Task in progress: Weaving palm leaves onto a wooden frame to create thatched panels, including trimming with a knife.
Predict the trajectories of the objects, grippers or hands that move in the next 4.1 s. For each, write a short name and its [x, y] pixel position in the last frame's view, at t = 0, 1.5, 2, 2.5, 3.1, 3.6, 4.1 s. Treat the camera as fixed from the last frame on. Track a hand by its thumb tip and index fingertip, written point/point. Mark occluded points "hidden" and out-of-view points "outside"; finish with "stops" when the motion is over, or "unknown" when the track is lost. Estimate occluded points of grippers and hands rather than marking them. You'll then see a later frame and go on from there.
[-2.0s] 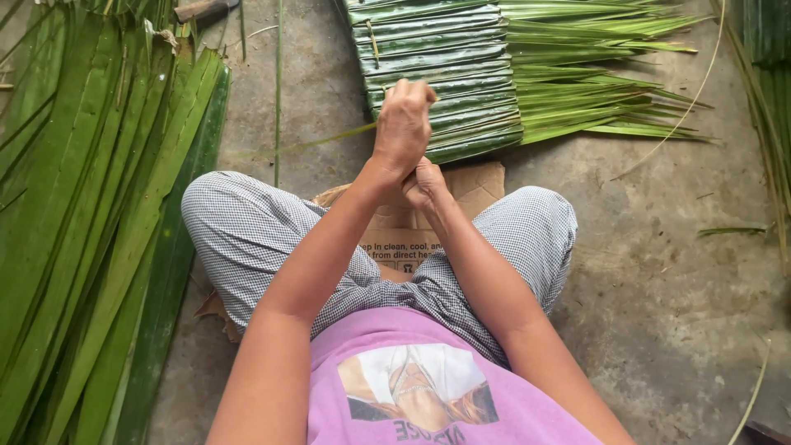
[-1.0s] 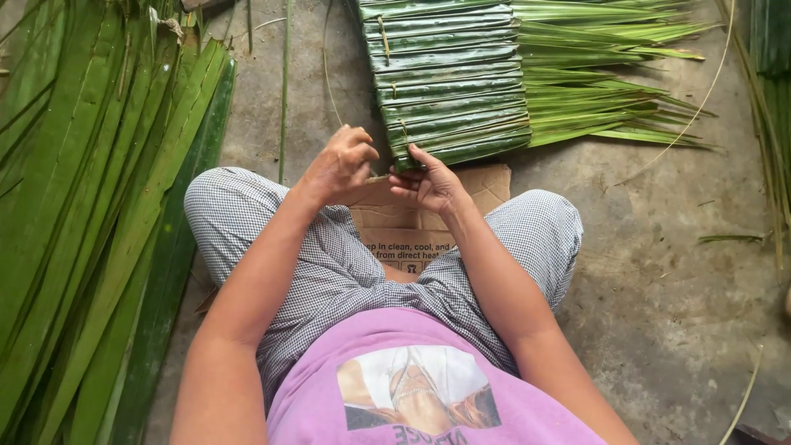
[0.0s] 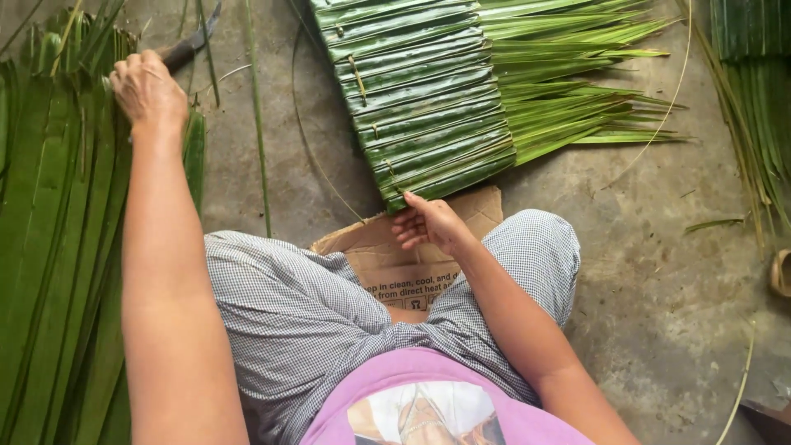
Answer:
small knife with wooden handle: [178, 53] [172, 75] [179, 199] [51, 230] outside outside outside
left hand: [162, 80]/[154, 65] [150, 83]/[138, 74] [124, 218]/[141, 212] [28, 271]/[34, 255] outside outside outside
right hand: [407, 194]/[398, 224] [409, 199]/[407, 230] [412, 220]/[420, 234] [431, 196]/[424, 195] [435, 188]/[428, 191] [439, 190]/[431, 192] [440, 190]/[436, 189]

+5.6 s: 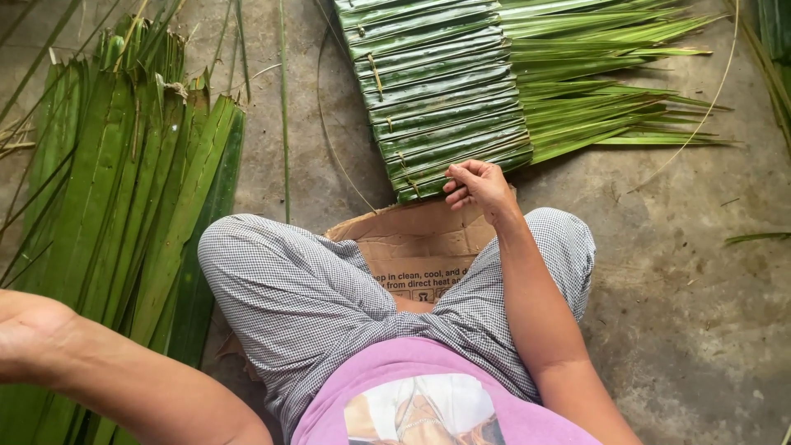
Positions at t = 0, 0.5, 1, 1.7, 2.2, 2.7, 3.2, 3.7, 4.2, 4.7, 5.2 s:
long bamboo slat: hidden hidden hidden hidden outside outside outside outside outside [448, 30] [489, 79]
right hand: [453, 166]/[450, 173] [459, 167]/[455, 170] [458, 166]/[454, 170] [466, 174]/[456, 179] [465, 174]/[455, 184] [468, 177]/[458, 188] [467, 180]/[456, 187] outside [449, 190]/[443, 178] [479, 155]/[441, 166] [487, 202]/[462, 194]

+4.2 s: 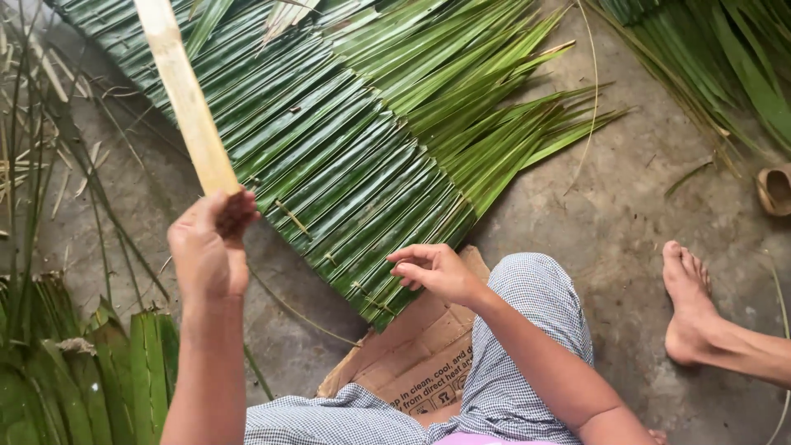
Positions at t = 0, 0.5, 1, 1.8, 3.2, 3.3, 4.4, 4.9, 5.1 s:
long bamboo slat: [183, 89] [319, 145] [381, 166] [472, 169] [475, 159] [468, 158] [495, 178] [486, 176] [481, 177]
left hand: [220, 197]/[232, 191] [417, 292]/[423, 295] [494, 346]/[502, 348] [458, 334]/[455, 320] [435, 320]/[433, 308] [436, 320]/[432, 308] [431, 321]/[429, 304] [369, 290]/[378, 293] [315, 282]/[323, 291]
right hand: [402, 270]/[389, 260] [409, 226]/[381, 250] [442, 268]/[416, 270] [574, 304]/[548, 297] [468, 198]/[490, 169] [470, 195]/[492, 167] [527, 240]/[532, 212] [493, 208]/[505, 183] [457, 195]/[467, 171]

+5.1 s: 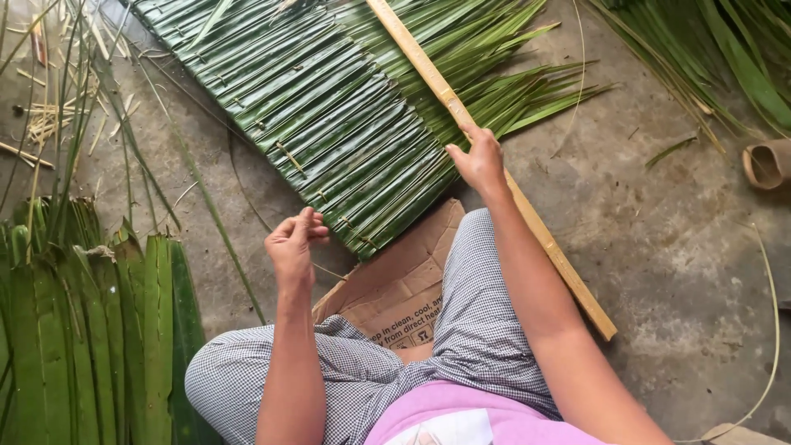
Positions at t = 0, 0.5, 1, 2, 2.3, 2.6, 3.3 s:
long bamboo slat: [473, 133] [472, 137] [490, 137] [542, 139] [568, 145] [629, 120] [657, 134]
left hand: [305, 209]/[312, 219] [290, 209]/[289, 204] [297, 210]/[298, 206] [333, 216]/[332, 210] [343, 218]/[339, 208] [375, 225]/[372, 215] [496, 115]/[533, 73]
right hand: [449, 150]/[460, 127] [463, 142]/[481, 122] [480, 146]/[493, 123] [504, 123]/[525, 98] [514, 98]/[531, 68] [547, 60]/[561, 17] [535, 49]/[560, 46]

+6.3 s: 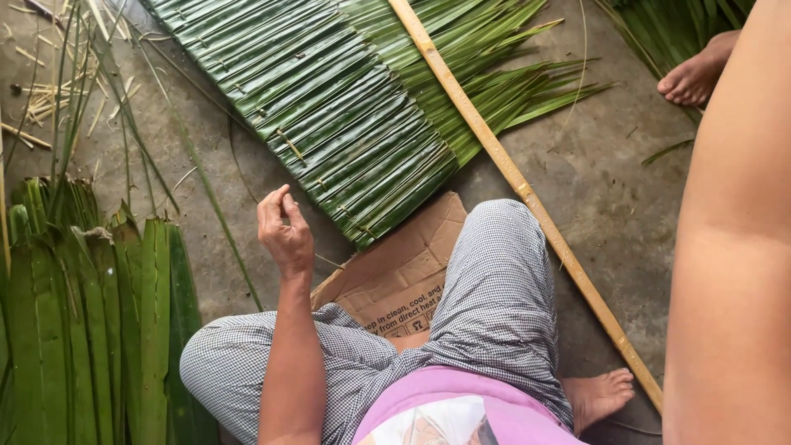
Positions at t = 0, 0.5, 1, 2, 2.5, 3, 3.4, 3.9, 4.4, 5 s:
long bamboo slat: [519, 183] [519, 183] [519, 183] [519, 183] [510, 169] [548, 169] [623, 174] [590, 193] [581, 196] [584, 202]
long machete with wooden handle: hidden hidden [360, 78] [344, 119] [340, 121] [331, 115] [329, 118] [345, 122] [335, 118] [353, 65]
left hand: [286, 196]/[289, 185] [310, 190]/[314, 179] [288, 177]/[305, 166] [314, 218]/[307, 209] [322, 215]/[310, 203] [319, 207]/[307, 202] [310, 208]/[301, 208] [320, 217]/[313, 212] [315, 217]/[310, 212] [337, 146]/[333, 147]

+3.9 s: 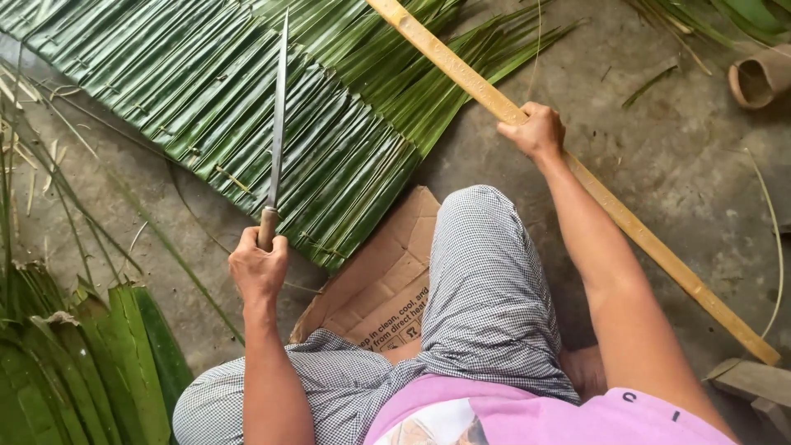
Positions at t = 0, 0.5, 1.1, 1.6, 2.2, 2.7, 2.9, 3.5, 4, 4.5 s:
long bamboo slat: [556, 151] [549, 155] [552, 161] [540, 171] [518, 182] [515, 176] [512, 179] [514, 184] [511, 186] [506, 184]
long machete with wooden handle: [278, 136] [265, 135] [262, 76] [277, 76] [286, 84] [278, 88] [271, 79] [274, 73] [273, 72] [287, 74]
left hand: [277, 241]/[270, 236] [271, 242]/[266, 238] [271, 167]/[268, 167] [281, 171]/[278, 172] [287, 160]/[290, 177] [280, 158]/[273, 180] [279, 143]/[272, 163] [291, 134]/[293, 157] [257, 133]/[271, 157] [295, 144]/[286, 162]
right hand: [498, 126]/[515, 121] [507, 149]/[520, 141] [524, 168]/[543, 155] [529, 180]/[552, 172] [496, 186]/[513, 191] [504, 184]/[503, 172] [509, 195]/[500, 179] [500, 191]/[513, 204] stops

